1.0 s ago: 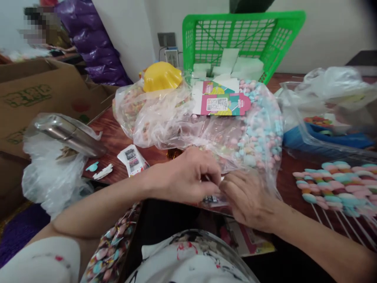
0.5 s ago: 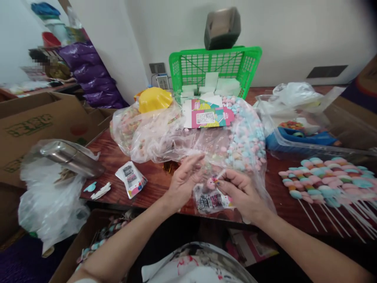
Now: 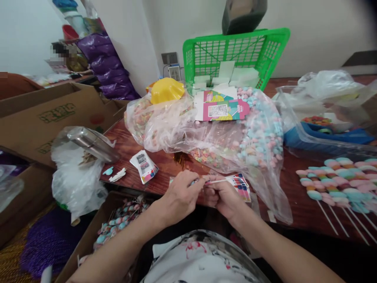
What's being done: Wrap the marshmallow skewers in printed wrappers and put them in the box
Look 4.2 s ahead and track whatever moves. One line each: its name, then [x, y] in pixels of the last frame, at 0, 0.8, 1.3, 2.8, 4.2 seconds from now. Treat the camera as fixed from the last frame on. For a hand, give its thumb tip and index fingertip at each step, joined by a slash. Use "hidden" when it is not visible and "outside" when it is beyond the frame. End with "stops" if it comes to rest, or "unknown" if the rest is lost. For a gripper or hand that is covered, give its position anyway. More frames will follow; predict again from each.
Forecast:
pastel marshmallow skewer: hidden hidden hidden [289, 198] [243, 199]
printed clear wrapper: [234, 186] [234, 186] [234, 186] [229, 182] [236, 196]
left hand: [198, 190]/[206, 187] [231, 199]/[233, 197] [226, 190]/[230, 194] [224, 187]/[217, 188] [249, 219]/[239, 203]
right hand: [202, 186]/[207, 188] [256, 225]/[249, 225] outside [344, 218]/[335, 213] [283, 206]/[271, 209]

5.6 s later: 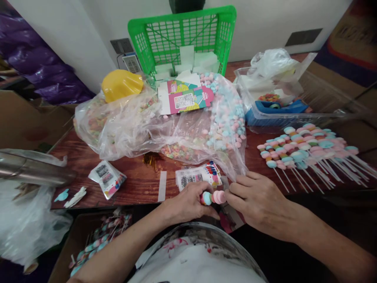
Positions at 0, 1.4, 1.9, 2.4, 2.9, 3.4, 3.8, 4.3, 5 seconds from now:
pastel marshmallow skewer: [208, 198] [207, 210] [204, 211] [195, 208] [191, 205] [180, 205] [176, 206] [177, 212] [181, 216]
printed clear wrapper: [202, 199] [200, 208] [201, 211] [195, 209] [191, 205] [181, 204] [176, 206] [177, 212] [181, 216]
left hand: [220, 219]/[215, 199] [219, 237]/[213, 215] [220, 250]/[224, 212] [206, 249]/[199, 218] [204, 219]/[199, 209] [192, 216]/[189, 201] [190, 222]/[186, 203] [191, 228]/[186, 215] [196, 240]/[194, 221]
right hand: [233, 198]/[225, 201] [238, 217]/[227, 215] [217, 207]/[214, 212] [217, 204]/[209, 203] [215, 205]/[206, 206] [209, 201]/[199, 208] [200, 202]/[191, 205] [207, 204]/[200, 207] [197, 209]/[192, 211]

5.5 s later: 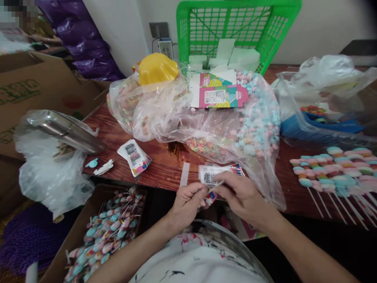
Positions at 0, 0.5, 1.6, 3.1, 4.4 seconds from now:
pastel marshmallow skewer: [206, 202] [199, 211] [197, 192] [180, 193] [189, 216]
printed clear wrapper: [206, 202] [199, 211] [197, 192] [180, 193] [189, 216]
left hand: [209, 188]/[211, 198] [205, 189]/[204, 203] [198, 194]/[194, 203] [189, 175]/[188, 181] [209, 218]/[208, 216]
right hand: [218, 189]/[213, 188] [210, 189]/[207, 192] [206, 192]/[195, 184] [214, 164]/[206, 167] [223, 211]/[218, 220]

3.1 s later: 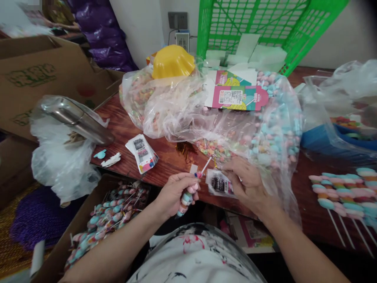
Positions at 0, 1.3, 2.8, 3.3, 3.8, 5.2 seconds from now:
pastel marshmallow skewer: [187, 198] [197, 227] [217, 214] hidden hidden hidden
printed clear wrapper: [187, 198] [197, 227] [217, 214] hidden hidden hidden
gold twist tie: hidden [221, 216] [216, 183] hidden hidden hidden
printed clear wrapper: [224, 184] [224, 184] [224, 184] [224, 184] [224, 184] [240, 183]
left hand: [199, 180]/[196, 186] [218, 232]/[217, 229] [223, 196]/[217, 159] [142, 215]/[146, 219] [225, 191]/[231, 191] [225, 186]/[226, 191]
right hand: [226, 172]/[217, 173] [236, 227]/[229, 236] [219, 181]/[222, 190] [215, 232]/[214, 232] outside/[361, 213] unknown

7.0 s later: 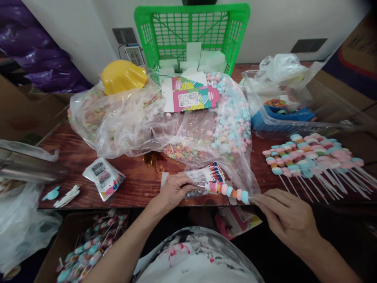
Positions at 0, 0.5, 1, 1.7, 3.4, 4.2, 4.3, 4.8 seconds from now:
pastel marshmallow skewer: [227, 191] [212, 187] [218, 192] [196, 188] hidden [125, 218] [120, 222] [127, 208]
printed clear wrapper: [199, 189] [199, 187] [216, 192] [196, 188] hidden [127, 218] [122, 222] [129, 208]
left hand: [196, 187]/[197, 190] [201, 190]/[201, 182] [222, 207]/[216, 194] [201, 181]/[197, 184] [183, 219]/[177, 229] [133, 198]/[137, 206] [129, 199]/[135, 205] [128, 186]/[133, 190]
right hand: [262, 202]/[252, 199] [241, 189]/[231, 191] [234, 191]/[226, 197] [212, 187]/[194, 181] [186, 206]/[171, 206] [161, 163]/[161, 163] [161, 161]/[163, 162] [165, 165]/[163, 167]

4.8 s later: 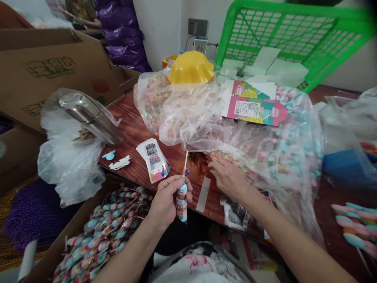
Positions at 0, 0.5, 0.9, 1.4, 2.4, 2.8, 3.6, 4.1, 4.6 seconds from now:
pastel marshmallow skewer: [182, 202] [177, 207] [193, 204] [225, 218] [266, 235] [263, 278] [273, 251] outside [265, 231]
printed clear wrapper: [182, 202] [177, 207] [193, 204] [225, 218] [266, 235] [263, 278] [273, 251] outside [265, 231]
gold twist tie: hidden hidden hidden [244, 197] [275, 231] [286, 256] [277, 265] [271, 257] [265, 247]
left hand: [187, 179]/[188, 185] [184, 184]/[185, 190] [201, 181]/[203, 183] [241, 204]/[237, 207] [282, 233]/[275, 242] [301, 276]/[285, 278] [294, 274]/[281, 262] [319, 234]/[326, 251] [276, 253]/[274, 206]
right hand: [213, 168]/[208, 169] [206, 160]/[202, 161] [219, 161]/[214, 163] [250, 197]/[245, 201] [273, 237]/[273, 235] [301, 271]/[292, 278] [293, 273]/[283, 272] [304, 240]/[307, 260] [267, 246]/[270, 264]

